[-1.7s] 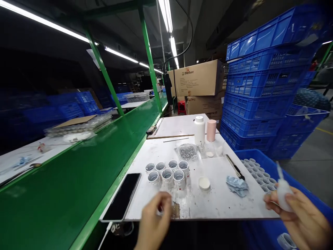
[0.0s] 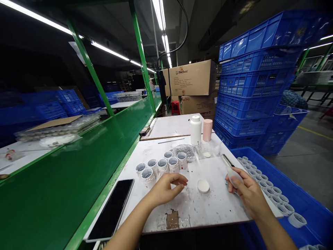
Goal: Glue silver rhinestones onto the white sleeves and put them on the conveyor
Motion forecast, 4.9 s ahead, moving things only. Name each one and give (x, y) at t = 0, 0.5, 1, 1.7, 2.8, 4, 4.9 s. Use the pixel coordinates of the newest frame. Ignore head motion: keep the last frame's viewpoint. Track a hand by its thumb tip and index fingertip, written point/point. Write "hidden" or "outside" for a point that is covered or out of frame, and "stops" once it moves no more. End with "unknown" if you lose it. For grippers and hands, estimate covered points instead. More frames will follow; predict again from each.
white glue squeeze bottle: (234, 178) (226, 169) (224, 167) (216, 160) stops
white cylindrical sleeve: (182, 160) (181, 159) (183, 159) (175, 180) (173, 179) stops
left hand: (182, 185)/(187, 181) (182, 160)/(182, 157) (180, 160)/(182, 161) (168, 182)/(173, 183) (164, 194)/(166, 182) stops
right hand: (230, 174)/(229, 169) (223, 165)/(224, 161) (222, 166)/(222, 161) (223, 162)/(223, 152) (183, 151)/(181, 152) (194, 169)/(193, 171) (189, 168)/(189, 170)

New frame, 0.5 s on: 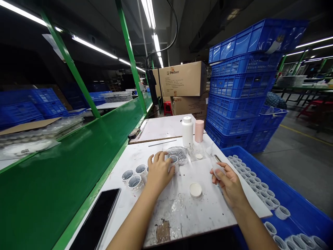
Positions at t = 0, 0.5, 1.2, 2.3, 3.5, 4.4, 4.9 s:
white glue squeeze bottle: (219, 172) (216, 171) (208, 163) stops
white cylindrical sleeve: (173, 164) (175, 164) (167, 188) (164, 186) stops
left hand: (173, 165)/(174, 162) (172, 165)/(174, 166) (158, 191)/(164, 191) (154, 205)/(157, 191) stops
right hand: (215, 168)/(216, 164) (215, 170)/(214, 164) (215, 165)/(215, 155) (176, 155)/(174, 156) (187, 173)/(186, 175) (181, 173)/(181, 175) (216, 119)/(219, 121)

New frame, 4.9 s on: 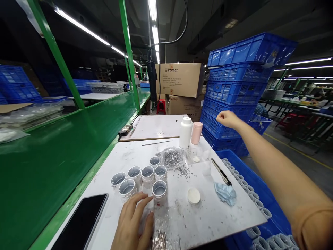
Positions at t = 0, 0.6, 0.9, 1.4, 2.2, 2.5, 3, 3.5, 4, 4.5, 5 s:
white glue squeeze bottle: (207, 167) (207, 167) (207, 167) (207, 167) (207, 167) (207, 167) (207, 167) (207, 167) (213, 170) (207, 175) (205, 185)
white cylindrical sleeve: (160, 193) (160, 193) (160, 193) (160, 193) (160, 193) (160, 193) (160, 193) (161, 194) (160, 196) (171, 207) (175, 210)
left hand: (149, 214)/(153, 199) (149, 213)/(153, 199) (148, 213)/(152, 199) (149, 213)/(152, 200) (151, 211)/(152, 198) (151, 212)/(152, 198) (152, 211)/(152, 198) (162, 209)/(153, 194) (169, 204)/(160, 193) (175, 207)/(172, 190) (183, 213)/(176, 197)
right hand: (217, 123)/(220, 124) (215, 130)/(217, 130) (214, 131)/(216, 131) (222, 138)/(221, 134) (240, 150)/(238, 149) (262, 157)/(246, 145) (257, 153)/(255, 152) (213, 175)/(214, 165) (209, 173)/(210, 166) (212, 169)/(199, 172) (204, 182)/(195, 183)

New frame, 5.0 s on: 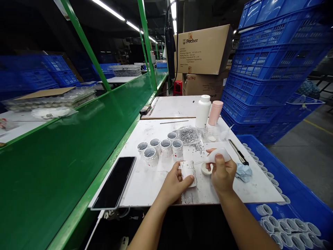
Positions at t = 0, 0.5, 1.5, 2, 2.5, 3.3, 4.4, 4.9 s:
white glue squeeze bottle: (218, 156) (227, 154) (231, 154) (231, 153) (230, 153) (226, 151) (224, 161) (224, 161)
left hand: (194, 176)/(189, 164) (186, 182)/(179, 162) (112, 180)/(114, 166) (113, 190)/(116, 169) (126, 180)/(116, 164) (170, 183)/(158, 163) (198, 177)/(192, 163) (198, 178)/(192, 164)
right hand: (217, 153)/(208, 154) (231, 151)/(219, 151) (234, 152)/(227, 152) (234, 152)/(227, 153) (235, 151)/(224, 152) (235, 145)/(221, 147) (223, 159)/(212, 158) (222, 160)/(212, 158)

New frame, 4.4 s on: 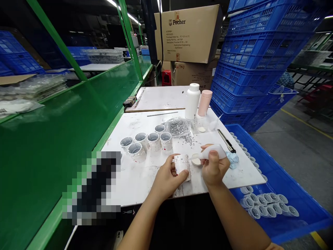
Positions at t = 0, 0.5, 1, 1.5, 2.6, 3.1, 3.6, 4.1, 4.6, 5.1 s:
white glue squeeze bottle: (213, 152) (212, 153) (212, 152) (211, 152) (218, 148) (211, 154) (210, 154) (209, 154) (221, 149) (212, 154)
left hand: (187, 171)/(181, 157) (187, 171)/(181, 158) (187, 171)/(182, 158) (187, 171)/(182, 158) (182, 167)/(179, 154) (186, 171)/(183, 158) (186, 171)/(182, 159) (185, 171)/(182, 159) (179, 169)/(176, 153) (183, 173)/(181, 159)
right hand: (211, 151)/(201, 150) (211, 151)/(201, 150) (210, 151)/(200, 150) (210, 151)/(200, 150) (221, 144)/(210, 145) (210, 152)/(201, 152) (207, 153)/(199, 152) (206, 153)/(198, 152) (226, 146)/(212, 146) (210, 152)/(201, 152)

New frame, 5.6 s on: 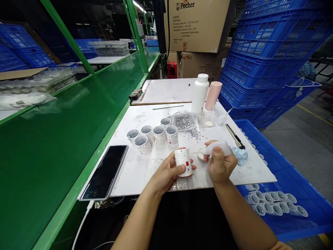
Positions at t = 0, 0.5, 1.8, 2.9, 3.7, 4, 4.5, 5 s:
white glue squeeze bottle: (217, 149) (228, 146) (219, 152) (231, 144) (218, 152) stops
left hand: (189, 167)/(187, 153) (186, 166)/(183, 150) (193, 166)/(183, 148) (185, 162)/(180, 145) (190, 163)/(184, 147) stops
right hand: (215, 147)/(206, 146) (230, 143)/(217, 144) (217, 151)/(207, 148) (237, 141)/(221, 141) (214, 152)/(206, 148) stops

